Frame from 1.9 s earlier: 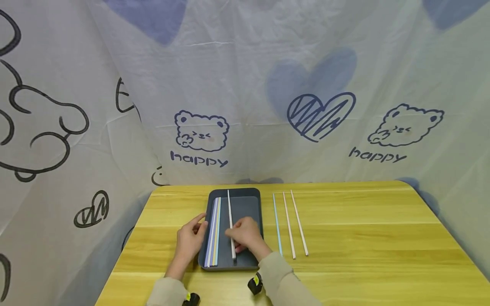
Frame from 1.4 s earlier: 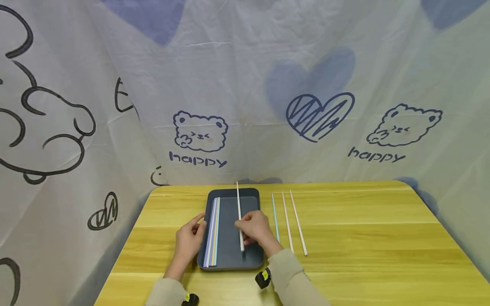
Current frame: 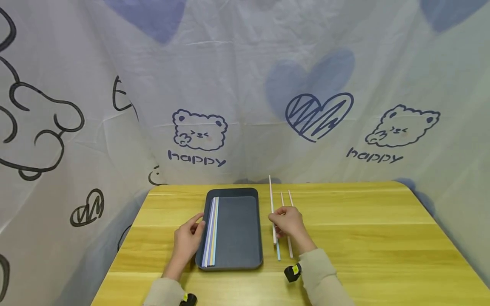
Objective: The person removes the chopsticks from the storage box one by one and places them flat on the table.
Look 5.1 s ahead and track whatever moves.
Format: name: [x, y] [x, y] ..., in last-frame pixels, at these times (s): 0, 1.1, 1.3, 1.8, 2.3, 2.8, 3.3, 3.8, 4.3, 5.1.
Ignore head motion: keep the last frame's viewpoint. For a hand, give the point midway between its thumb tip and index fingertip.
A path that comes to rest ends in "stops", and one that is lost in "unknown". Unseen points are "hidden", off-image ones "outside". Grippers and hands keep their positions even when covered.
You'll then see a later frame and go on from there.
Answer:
pale pink chopstick: [273, 209] [294, 213] [296, 213] [303, 216] [306, 218] stops
right hand: [269, 215] [289, 217] [292, 218] [298, 219] [302, 220] [303, 223] [303, 224] [292, 218] [274, 215] [254, 215]

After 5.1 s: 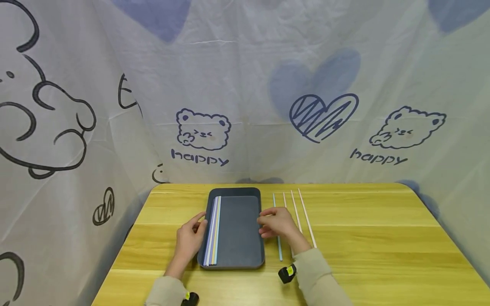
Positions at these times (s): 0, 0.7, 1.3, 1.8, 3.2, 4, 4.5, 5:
right hand: [256, 215] [241, 216] [232, 223] [225, 230] [219, 236] [218, 238] [219, 239] [223, 238]

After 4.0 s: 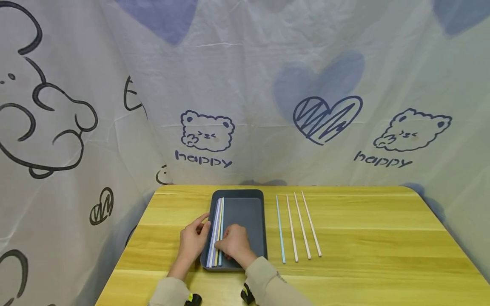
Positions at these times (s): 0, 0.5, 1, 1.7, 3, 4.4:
light blue chopstick: [222, 231] [224, 231] [227, 230] [230, 224] [265, 208] [296, 213]
right hand: [221, 240] [222, 240] [226, 240] [228, 230] [262, 214] [292, 218]

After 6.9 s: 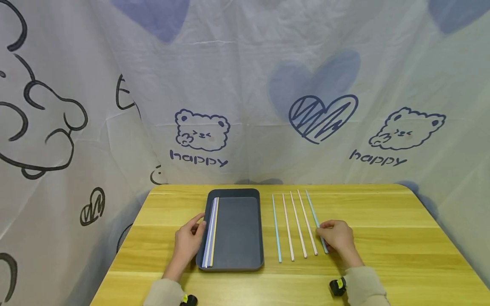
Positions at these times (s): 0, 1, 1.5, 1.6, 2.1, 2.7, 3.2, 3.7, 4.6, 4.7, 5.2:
right hand: [314, 226] [311, 222] [294, 217] [292, 216] [276, 213] [256, 216] [243, 220] [234, 226] [220, 236] [219, 237] [214, 241]

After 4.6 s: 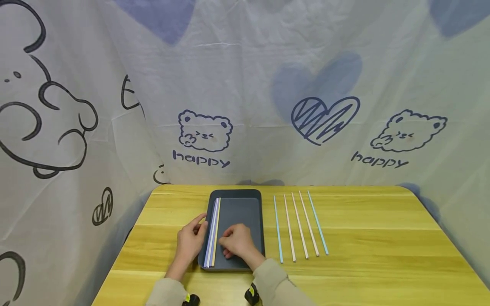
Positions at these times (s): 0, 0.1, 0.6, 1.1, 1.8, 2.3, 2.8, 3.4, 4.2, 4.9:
yellow chopstick: [217, 232] [217, 232] [217, 232] [217, 232] [221, 232] [226, 231] [227, 229] [237, 218] [259, 210] [281, 209]
right hand: [222, 237] [220, 237] [216, 241] [217, 241] [219, 244] [224, 242] [226, 234] [235, 223] [256, 215] [277, 213]

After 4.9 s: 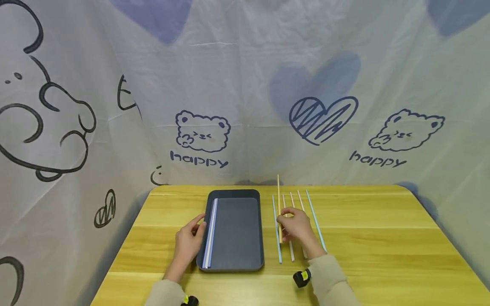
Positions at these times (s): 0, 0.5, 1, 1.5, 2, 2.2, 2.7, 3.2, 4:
yellow chopstick: [279, 209] [291, 209] [304, 210] [316, 214] [322, 217] [323, 218] stops
right hand: [275, 213] [286, 214] [298, 215] [310, 217] [317, 220] [319, 221] [319, 223] [319, 225] [320, 226]

